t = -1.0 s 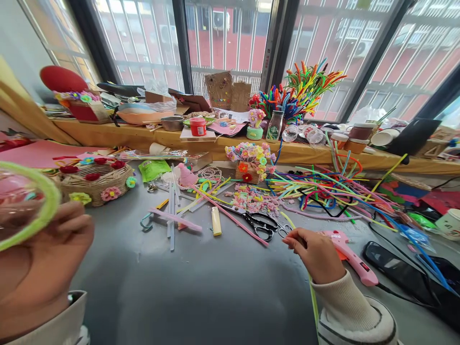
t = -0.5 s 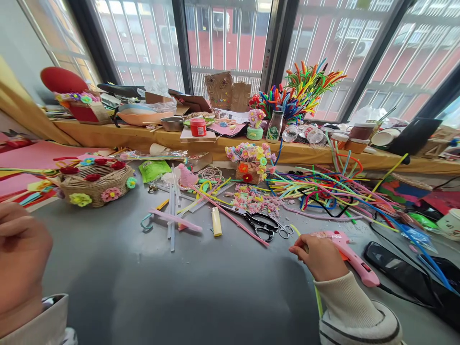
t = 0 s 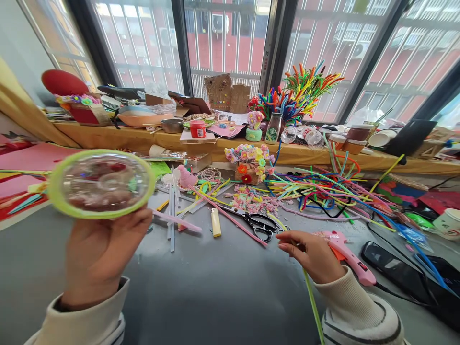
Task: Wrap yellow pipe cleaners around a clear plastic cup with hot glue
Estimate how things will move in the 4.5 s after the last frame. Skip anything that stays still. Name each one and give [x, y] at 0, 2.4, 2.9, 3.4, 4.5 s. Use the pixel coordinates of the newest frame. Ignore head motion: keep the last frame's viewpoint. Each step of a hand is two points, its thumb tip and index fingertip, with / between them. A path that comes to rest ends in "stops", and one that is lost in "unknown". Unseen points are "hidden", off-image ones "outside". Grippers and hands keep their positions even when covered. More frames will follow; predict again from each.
clear plastic cup with yellow rim: [102, 184] [162, 198] [175, 202] [187, 206] [266, 263]
long yellow pipe cleaner: [309, 287] [305, 284] [292, 280] [304, 285] [291, 298]
left hand: [96, 190]/[99, 199] [153, 192]/[146, 206] unknown
right hand: [279, 243]/[275, 239] [276, 224]/[286, 243] [271, 233]/[263, 224] [273, 229]/[272, 229] [259, 293]/[259, 226]

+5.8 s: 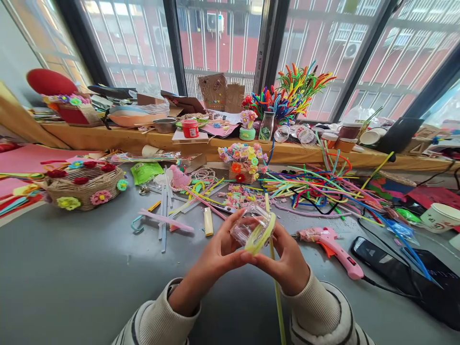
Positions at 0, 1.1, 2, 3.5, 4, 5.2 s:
clear plastic cup with yellow rim: [254, 229] [236, 219] [228, 210] [233, 227] [231, 227] [236, 226]
long yellow pipe cleaner: [276, 278] [260, 281] [336, 220] [274, 236] [265, 240] [259, 240]
left hand: [248, 256]/[248, 210] [227, 239]/[235, 209] [216, 225]/[231, 205] [224, 230]/[230, 215] [222, 226]/[229, 218] [222, 223]/[224, 212]
right hand: [247, 258]/[252, 227] [230, 264]/[241, 230] [346, 230]/[335, 229] [285, 239]/[280, 239] [277, 244]/[271, 244] [270, 248]/[263, 244]

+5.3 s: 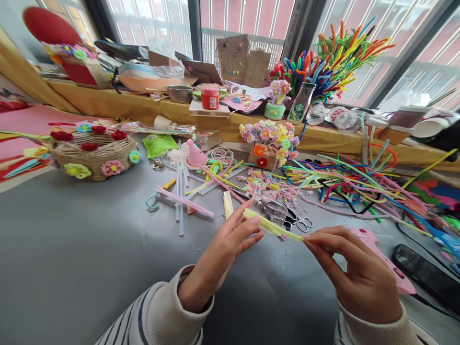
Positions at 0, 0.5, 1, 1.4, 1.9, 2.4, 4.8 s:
clear plastic cup with yellow rim: [267, 218] [267, 217] [266, 217] [267, 220] [268, 220] [268, 220] [279, 238]
long yellow pipe cleaner: [299, 238] [296, 240] [297, 244] [299, 245] [299, 244] [299, 245] [305, 267]
left hand: [256, 215]/[249, 198] [262, 223]/[251, 201] [263, 224]/[256, 199] [263, 225]/[256, 200] [264, 227]/[256, 201] [264, 226]/[257, 201] [258, 229]/[276, 214]
right hand: [311, 248]/[305, 243] [310, 251]/[303, 246] [311, 254]/[302, 248] [315, 256]/[305, 250] stops

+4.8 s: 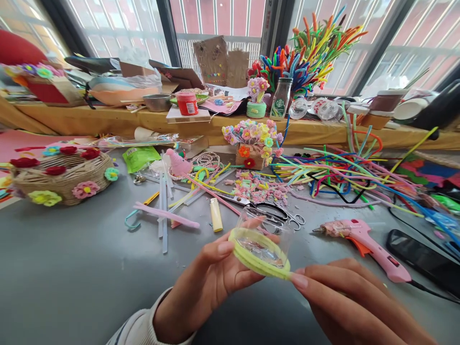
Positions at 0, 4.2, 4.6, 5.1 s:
clear plastic cup with yellow rim: [262, 247] [264, 273] [268, 252] [247, 250]
long yellow pipe cleaner: [289, 276] [300, 307] [306, 276] [281, 291]
left hand: [235, 242]/[259, 219] [223, 259]/[275, 230] [224, 257]/[261, 216] [214, 280]/[235, 195]

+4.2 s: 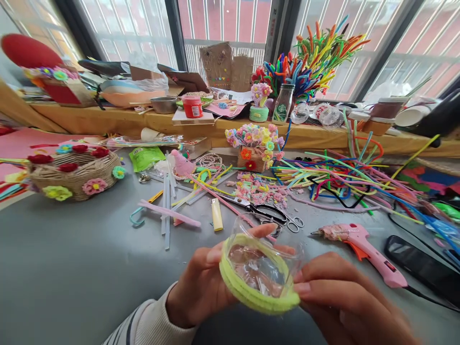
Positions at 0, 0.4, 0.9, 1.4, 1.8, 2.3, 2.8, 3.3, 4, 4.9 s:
clear plastic cup with yellow rim: [261, 268] [265, 250] [245, 244] [257, 258] [250, 257] [248, 235] [245, 217] [245, 216] [249, 222] [248, 223]
long yellow pipe cleaner: [293, 300] [300, 273] [275, 281] [280, 315] [286, 310] [281, 290] [272, 292] [274, 289] [282, 287] [284, 278]
left hand: [223, 253]/[273, 229] [225, 251]/[260, 215] [216, 267]/[236, 194] [233, 307]/[245, 202] [208, 268]/[242, 209] [229, 257]/[247, 210] [250, 245]/[244, 203] [253, 241]/[243, 202] [243, 232]/[245, 206] [247, 233]/[254, 211]
right hand: [302, 295]/[301, 291] [302, 270]/[300, 251] [301, 317]/[286, 215] [289, 312]/[281, 278] [284, 320]/[275, 279] [276, 238]/[261, 257] [265, 233]/[251, 239] [263, 231]/[251, 234] [250, 261]/[256, 250] [248, 255]/[257, 250]

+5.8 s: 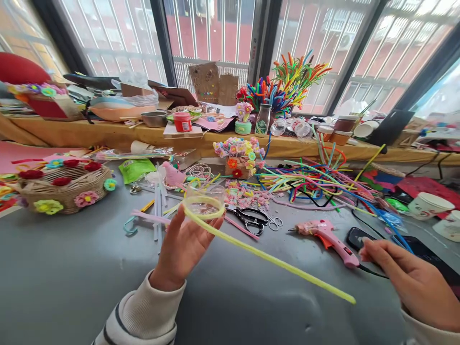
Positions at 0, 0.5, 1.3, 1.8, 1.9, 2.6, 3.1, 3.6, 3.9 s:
clear plastic cup with yellow rim: [205, 205] [197, 189] [227, 194] [242, 202] [243, 204] [253, 210] stops
long yellow pipe cleaner: [270, 258] [256, 200] [279, 187] [302, 195] [303, 199] [316, 201] [311, 198] stops
pink hot glue gun: [329, 238] [322, 230] [285, 202] [293, 201] stops
left hand: [186, 203]/[207, 194] [183, 198]/[206, 197] [215, 198]/[227, 201] [230, 204]/[244, 208] [232, 205]/[246, 209] [240, 207]/[257, 215] stops
right hand: [360, 245]/[357, 255] [316, 236]/[327, 234] [287, 209]/[295, 205] [286, 207]/[297, 204] [285, 207]/[296, 205] [284, 207]/[296, 205] [286, 208]/[299, 201] stops

